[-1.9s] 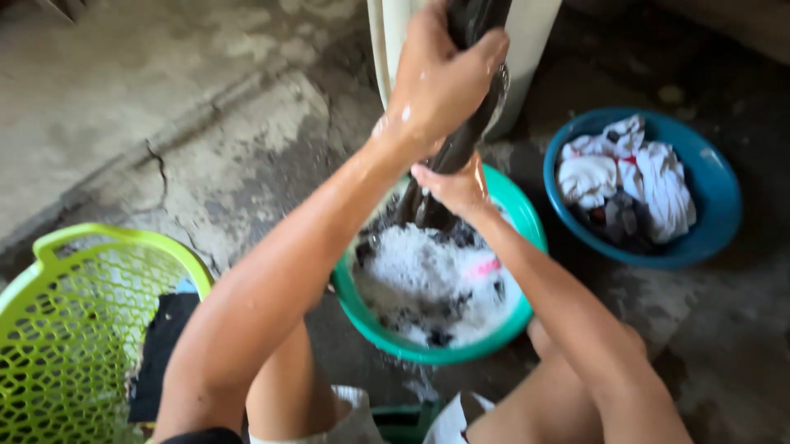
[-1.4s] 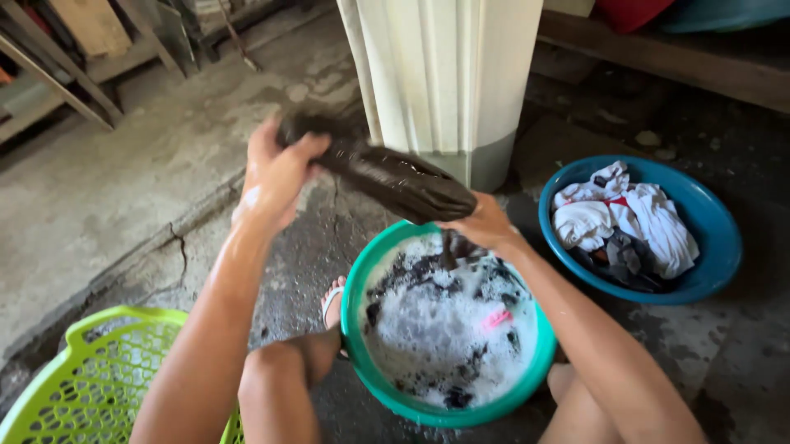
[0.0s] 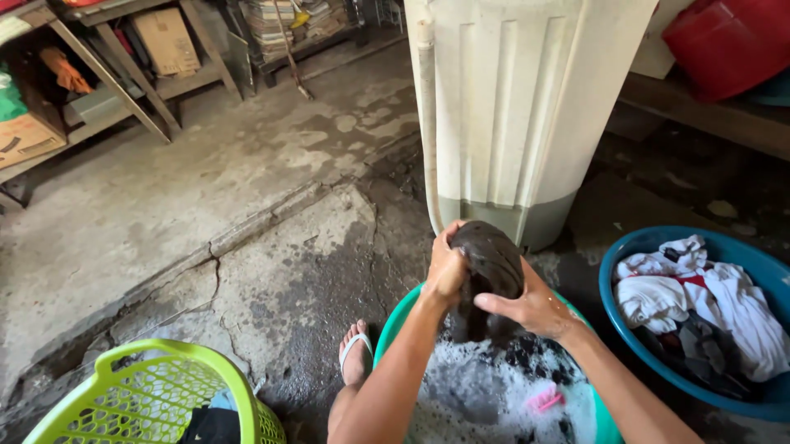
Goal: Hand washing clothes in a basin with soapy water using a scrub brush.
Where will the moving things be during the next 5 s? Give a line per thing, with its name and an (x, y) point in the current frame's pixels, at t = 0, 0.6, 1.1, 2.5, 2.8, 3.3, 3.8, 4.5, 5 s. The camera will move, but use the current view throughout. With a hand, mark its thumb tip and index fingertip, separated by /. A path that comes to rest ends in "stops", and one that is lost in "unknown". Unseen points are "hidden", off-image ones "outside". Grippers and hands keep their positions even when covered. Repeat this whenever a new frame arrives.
dark olive garment: (485, 269) (503, 288) (532, 311) (508, 278) (529, 302) (509, 283) (492, 263) (502, 278) (499, 276)
left hand: (473, 253)/(481, 228) (496, 267)/(503, 239) (495, 335)/(560, 230) (519, 238)/(503, 231) (518, 310)/(520, 243) (536, 272)/(534, 247) (523, 262)/(520, 251) (530, 310)/(514, 266) (518, 291)/(509, 277)
right hand: (481, 301)/(483, 249) (478, 327)/(488, 274) (535, 361)/(497, 329) (477, 299)/(508, 255) (519, 347)/(498, 298) (477, 302)/(479, 273) (455, 267)/(486, 241) (490, 258)/(495, 251) (485, 256)/(493, 254)

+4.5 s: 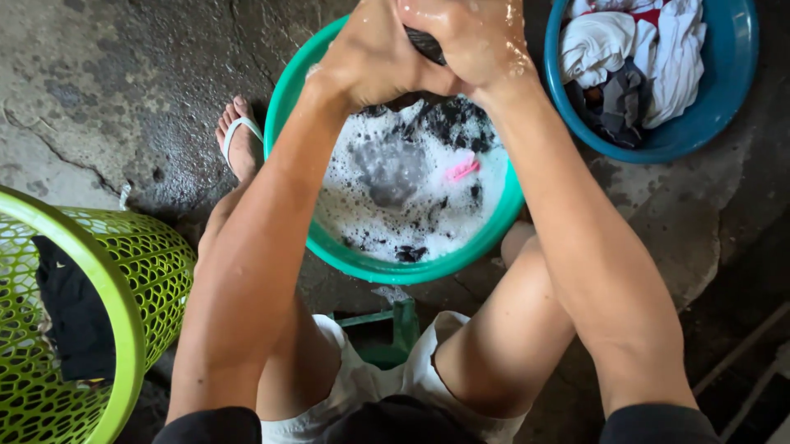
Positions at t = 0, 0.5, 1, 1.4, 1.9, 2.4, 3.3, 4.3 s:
dark olive garment: (426, 47) (420, 46) (424, 52) (423, 22) (414, 33) (434, 39) (424, 54) (426, 46)
left hand: (464, 96)/(444, 23) (449, 67)/(436, 45) (453, 50)/(439, 33) (456, 43)/(452, 38) (452, 54)/(442, 63) (457, 52)/(451, 52) outside outside
right hand: (406, 13)/outside (399, 10)/(411, 6) (410, 0)/outside outside (396, 3)/outside (403, 3)/(412, 5) (362, 91)/(395, 15) (364, 88)/(398, 26)

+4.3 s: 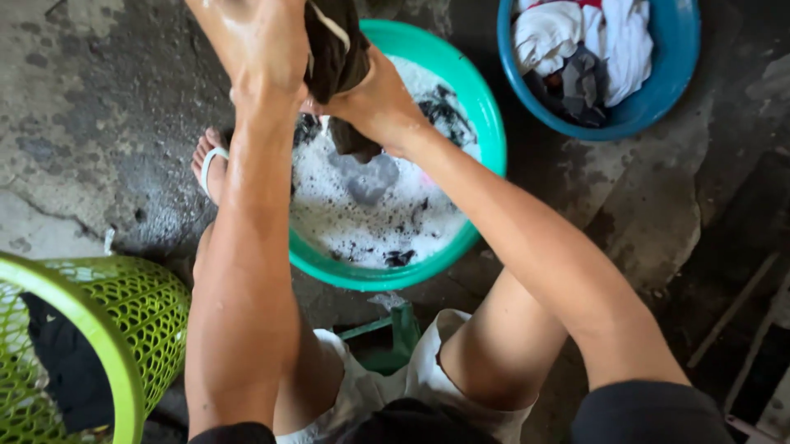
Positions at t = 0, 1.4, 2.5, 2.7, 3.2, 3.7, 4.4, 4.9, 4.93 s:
dark olive garment: (336, 64) hidden (533, 161) stops
gray shorts with blue drawstring: hidden hidden hidden hidden hidden (423, 241) (412, 246) (384, 232) (386, 233)
left hand: outside (318, 177)/(302, 141) (374, 332)/(381, 290) (382, 361)/(387, 318) (381, 382)/(386, 347) (369, 404)/(385, 355) (372, 364)/(376, 324) (333, 263)/(328, 222) (338, 269)/(330, 221)
right hand: (300, 109)/(322, 43) (580, 88)/(610, 75) (343, 304)/(339, 279) (350, 290)/(353, 272) (393, 277)/(399, 243) (449, 242)/(450, 233) (418, 250)/(420, 237) (395, 226)/(401, 219) (396, 223)/(402, 216)

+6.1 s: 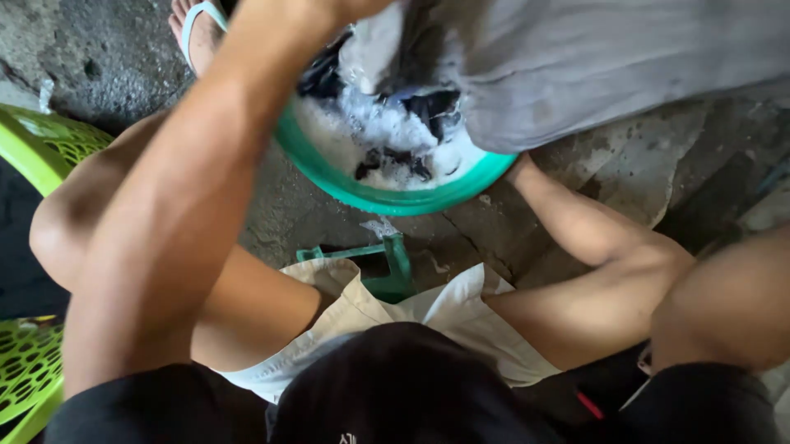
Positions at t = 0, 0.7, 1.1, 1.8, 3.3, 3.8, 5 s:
gray shorts with blue drawstring: hidden (380, 29) (374, 2) (416, 29) (374, 18) (424, 40) (406, 28)

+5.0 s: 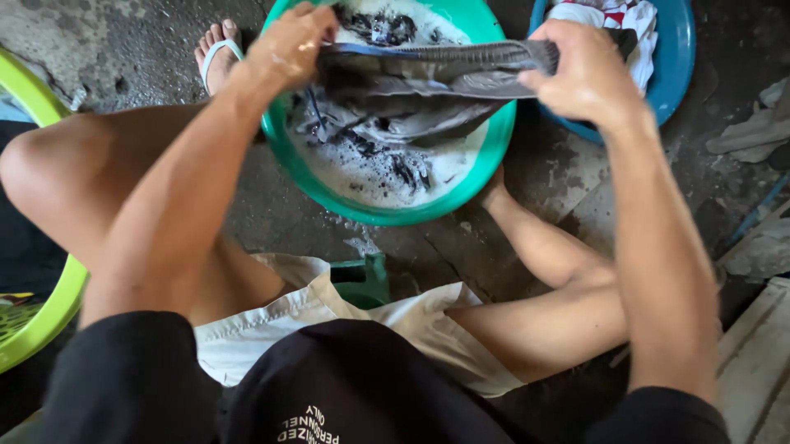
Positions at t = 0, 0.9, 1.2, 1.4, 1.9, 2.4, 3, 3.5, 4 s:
gray shorts with blue drawstring: (426, 86) (431, 61) (421, 97) (397, 108) (394, 140) (397, 161) (399, 148) (408, 113) (400, 128)
left hand: (318, 67)/(332, 38) (261, 7)/(292, 19) (300, 80)/(271, 46) (316, 47)/(316, 27) (391, 112)/(383, 86) (397, 105)/(376, 77) (329, 120)/(330, 107) (302, 57)/(281, 41) (302, 60)/(283, 50)
right hand: (523, 77)/(532, 53) (595, 82)/(585, 74) (553, 122)/(574, 110) (495, 104)/(503, 90) (419, 112)/(430, 91) (422, 136)/(425, 131) (466, 147)/(470, 138) (524, 124)/(527, 83) unknown

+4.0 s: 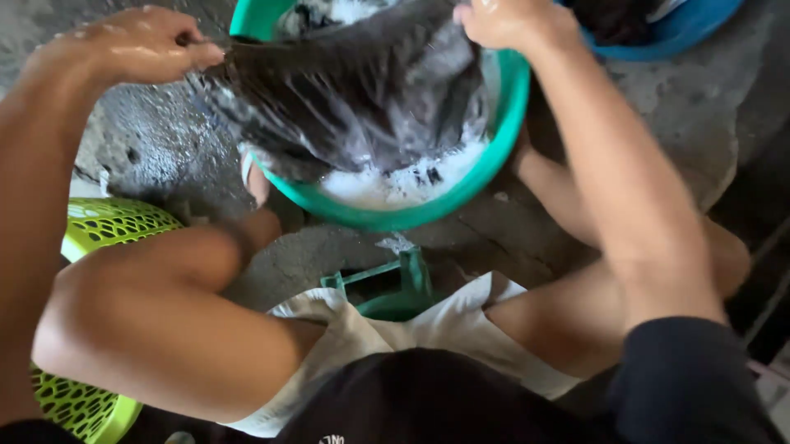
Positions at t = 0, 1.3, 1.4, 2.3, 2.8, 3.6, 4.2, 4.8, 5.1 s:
gray shorts with blue drawstring: (358, 92) (391, 84) (394, 86) (397, 84) (391, 86) (387, 86) (349, 63) (328, 72) (335, 48)
pink scrub brush: hidden (510, 58) (501, 64) (444, 132) (418, 113) (437, 115) (437, 39) (348, 50) hidden
left hand: (218, 62)/(199, 58) (373, 124)/(385, 94) (383, 117)/(390, 94) (392, 111)/(386, 30) (391, 117)/(384, 35) (387, 113)/(376, 32) (276, 62)/(263, 26) (256, 82)/(259, 101) (248, 94)/(240, 111)

